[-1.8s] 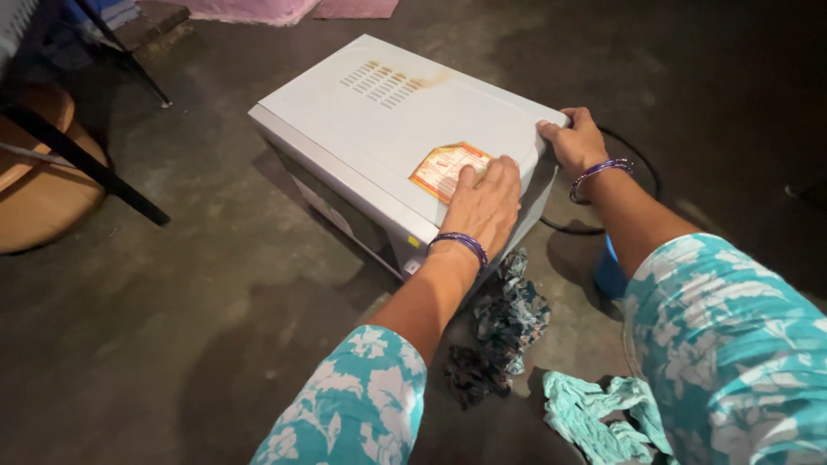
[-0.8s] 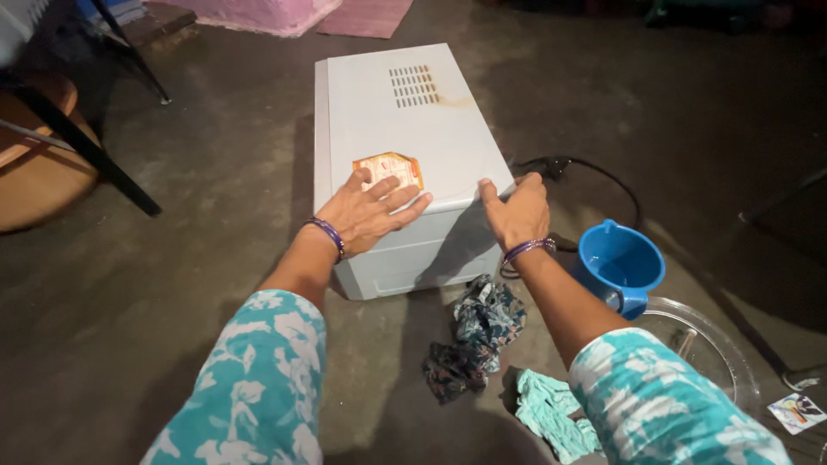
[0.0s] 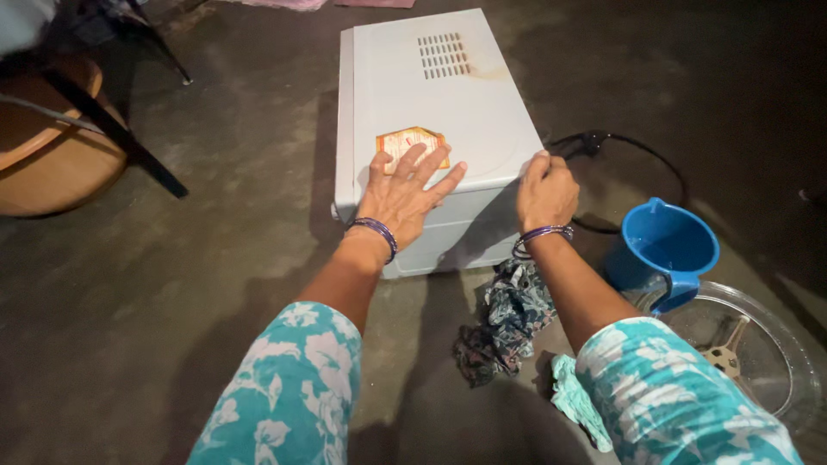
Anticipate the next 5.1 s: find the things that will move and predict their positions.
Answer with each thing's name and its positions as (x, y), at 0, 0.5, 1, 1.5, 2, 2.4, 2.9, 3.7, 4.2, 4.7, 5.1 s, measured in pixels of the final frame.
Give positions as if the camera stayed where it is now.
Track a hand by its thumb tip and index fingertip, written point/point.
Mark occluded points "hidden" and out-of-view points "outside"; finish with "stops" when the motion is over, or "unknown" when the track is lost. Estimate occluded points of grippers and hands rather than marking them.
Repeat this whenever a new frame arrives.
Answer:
white microwave oven: (433, 142) (385, 128) (380, 128) (376, 131) (381, 129) (382, 133) (373, 129) stops
dark floral cloth: (507, 320) (507, 320) (507, 320) (507, 320) (507, 320) (513, 321) (499, 324) (479, 204) (503, 183) (490, 168) (482, 182)
black power cord with plug: (597, 142) (597, 142) (597, 142) (597, 142) (597, 142) (597, 142) (597, 142) (597, 142) (597, 142) (597, 142) (617, 125)
left hand: (435, 201)/(462, 166) (329, 176)/(364, 151) (446, 183)/(435, 135) (424, 190)/(423, 148) (366, 203)/(380, 161) (395, 200)/(429, 155) (455, 247)/(464, 238) (501, 132)/(477, 134) (513, 149)/(481, 88) (497, 142)/(486, 88) (460, 164)/(463, 109)
right hand: (542, 150)/(539, 166) (443, 170)/(446, 172) (457, 188)/(449, 182) (437, 200)/(432, 189) (414, 242)/(397, 207) (481, 312)/(479, 284) (493, 266)/(492, 260) (525, 178)/(508, 161) (513, 130)/(516, 132) (497, 153)/(491, 152) (476, 177)/(478, 181)

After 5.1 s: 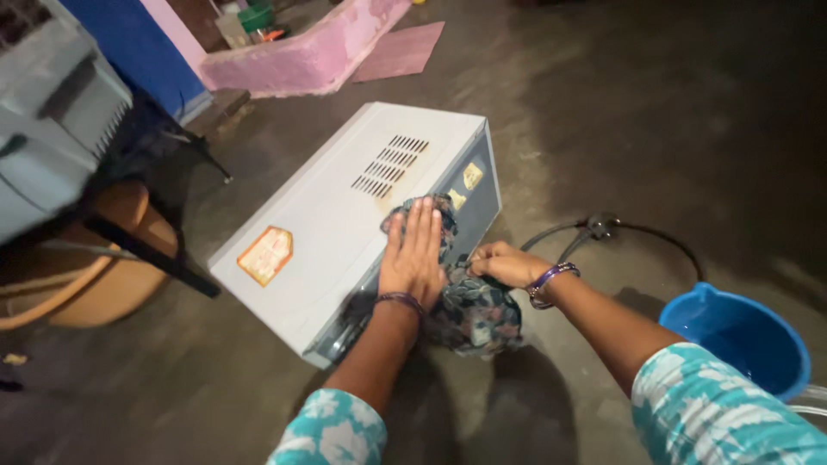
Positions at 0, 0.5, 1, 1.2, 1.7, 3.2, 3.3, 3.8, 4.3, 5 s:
dark floral cloth: (459, 291) (488, 255) (503, 276) (500, 288) (485, 313) (499, 261) (499, 265) (484, 297) (453, 259) (441, 295)
black power cord with plug: (588, 229) (590, 235) (595, 238) (594, 240) (593, 234) (595, 241) (596, 243) (597, 236) (590, 235) (566, 249)
left hand: (440, 268)/(432, 212) (477, 202)/(483, 165) (495, 244)/(497, 222) (490, 258)/(494, 235) (465, 281)/(472, 260) (494, 233)/(498, 205) (494, 248)/(501, 223) (482, 300)/(485, 275) (440, 275)/(444, 238) (443, 321)/(417, 259)
right hand: (470, 269)/(475, 272) (499, 246)/(508, 219) (517, 271)/(519, 263) (518, 281)/(518, 269) (492, 290)/(482, 292) (511, 278)/(513, 250) (511, 284)/(512, 261) (492, 284)/(483, 283) (475, 264)/(468, 265) (446, 258)/(440, 252)

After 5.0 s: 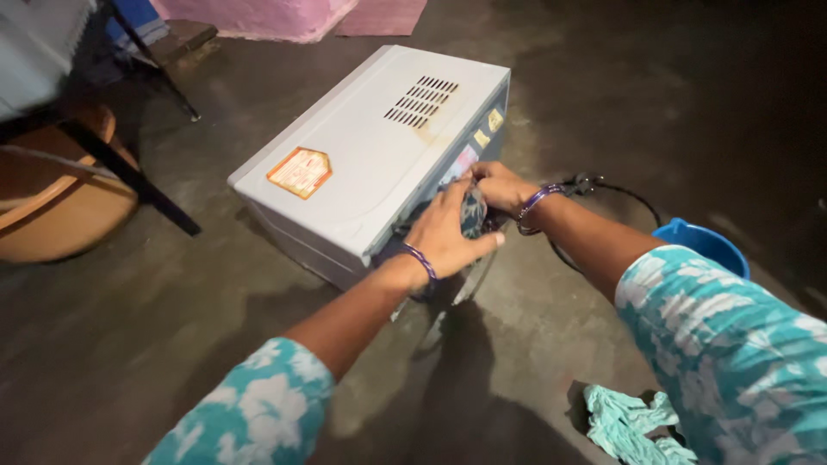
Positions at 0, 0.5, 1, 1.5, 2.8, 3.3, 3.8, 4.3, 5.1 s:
dark floral cloth: (470, 220) (443, 222) (425, 241) (426, 227) (410, 262) (433, 272) (438, 257) (400, 294) (467, 221)
left hand: (490, 231)/(467, 178) (444, 259)/(452, 246) (476, 232)/(473, 224) (438, 264)/(444, 239) (428, 284)/(431, 254) (463, 282)/(461, 266) (468, 270)/(474, 245) (416, 332)/(416, 328) (459, 239)/(459, 193)
right hand: (468, 193)/(460, 189) (479, 240)/(471, 223) (478, 240)/(472, 215) (475, 239)/(466, 232) (470, 241)/(462, 236) (484, 257)/(478, 251) (494, 254)/(487, 248) (492, 251)/(478, 235) (480, 193)/(443, 196)

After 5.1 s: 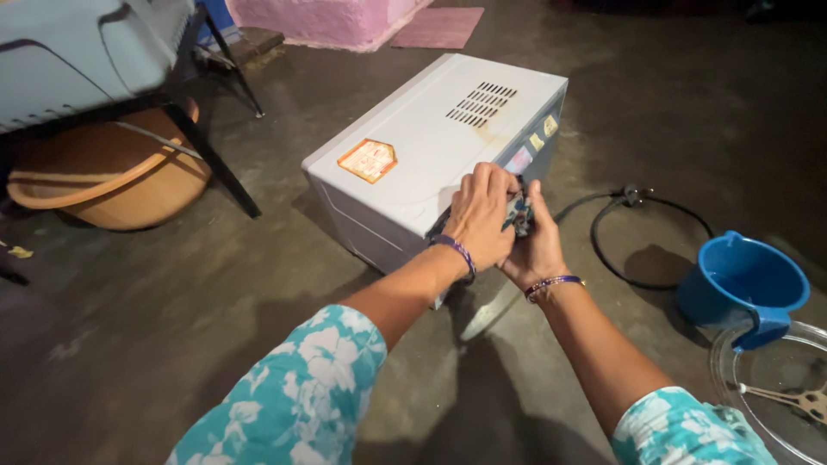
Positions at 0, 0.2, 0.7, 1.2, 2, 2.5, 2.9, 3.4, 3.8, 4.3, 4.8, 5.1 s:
dark floral cloth: (517, 213) (492, 221) (447, 220) (452, 216) (441, 254) (447, 255) (446, 266) (440, 263) (439, 283) (518, 198) (512, 168) (514, 183)
black power cord with plug: (620, 198) (620, 198) (620, 198) (620, 198) (620, 198) (620, 198) (620, 198) (620, 198) (620, 198) (620, 198) (609, 210) (632, 183)
left hand: (508, 230)/(512, 186) (488, 197)/(497, 174) (423, 201)/(437, 196) (425, 201)/(438, 196) (426, 201)/(441, 199) (425, 202)/(442, 201) (427, 200)/(442, 201) (425, 201)/(440, 201) (428, 204)/(441, 205) (537, 194)/(512, 133) (501, 180)/(510, 125) (504, 194)/(510, 167)
right hand: (532, 187)/(495, 188) (507, 188)/(494, 185) (437, 234)/(459, 212) (452, 209)/(467, 193) (446, 234)/(457, 234) (464, 233)/(472, 232) (451, 254)/(461, 249) (443, 255)/(451, 239) (441, 273)/(442, 255) (519, 133)/(504, 148) (567, 195)/(565, 192) (560, 240)/(548, 218)

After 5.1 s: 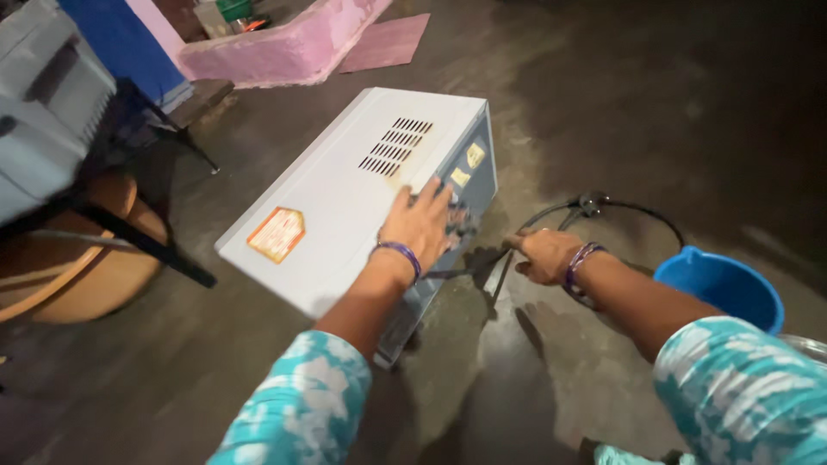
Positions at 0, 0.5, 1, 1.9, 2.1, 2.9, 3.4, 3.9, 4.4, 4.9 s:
dark floral cloth: (455, 220) (447, 234) (447, 239) (469, 199) (458, 157) (451, 266) (448, 268) (488, 275) (512, 325) (492, 392)
black power cord with plug: (581, 204) (605, 199) (596, 198) (600, 203) (599, 204) (599, 208) (598, 209) (602, 210) (582, 218) (589, 220)
left hand: (445, 234)/(448, 202) (479, 245)/(488, 220) (482, 245)/(487, 217) (508, 201)/(502, 194) (503, 168)/(497, 159) (493, 266)/(484, 259) (488, 283)/(480, 282) (499, 242)/(500, 232) (510, 281)/(510, 271) (501, 334)/(502, 315)
right hand: (520, 269)/(507, 246) (509, 285)/(496, 268) (523, 268)/(514, 261) (532, 245)/(525, 225) (533, 246)/(527, 226) (538, 256)/(528, 239) (532, 264)/(520, 248) (499, 230)/(501, 234) (507, 252)/(508, 264) (504, 340)/(496, 330)

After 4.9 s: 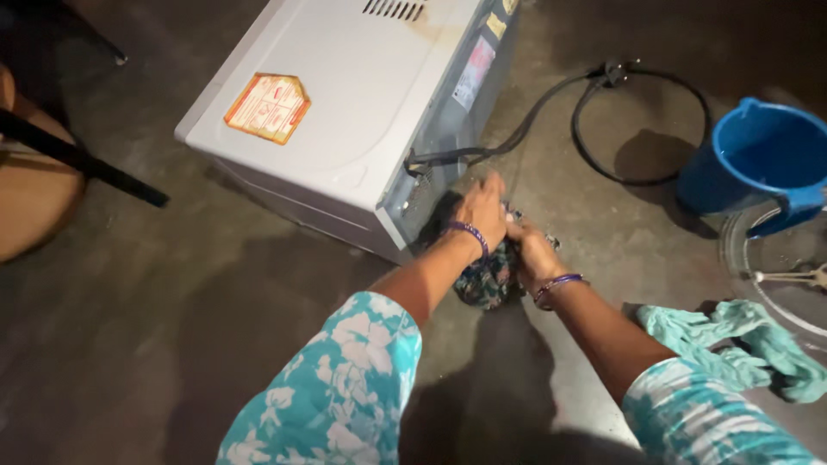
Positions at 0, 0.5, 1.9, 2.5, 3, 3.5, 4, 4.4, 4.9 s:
dark floral cloth: (494, 269) (503, 235) (492, 193) (462, 237) (485, 204) (512, 167) (499, 186) (476, 218) (490, 212)
left hand: (498, 211)/(497, 192) (462, 228)/(463, 197) (451, 207)/(446, 188) (417, 279)/(415, 246) (440, 203)/(443, 175) (474, 169)/(473, 134) (454, 202)/(457, 168) (429, 257)/(428, 232) (449, 219)/(448, 189)
right hand: (504, 215)/(491, 209) (484, 232)/(486, 213) (493, 206)/(481, 173) (473, 268)/(456, 232) (488, 218)/(482, 187) (499, 187)/(498, 154) (487, 205)/(483, 175) (472, 246)/(466, 212) (477, 232)/(471, 204)

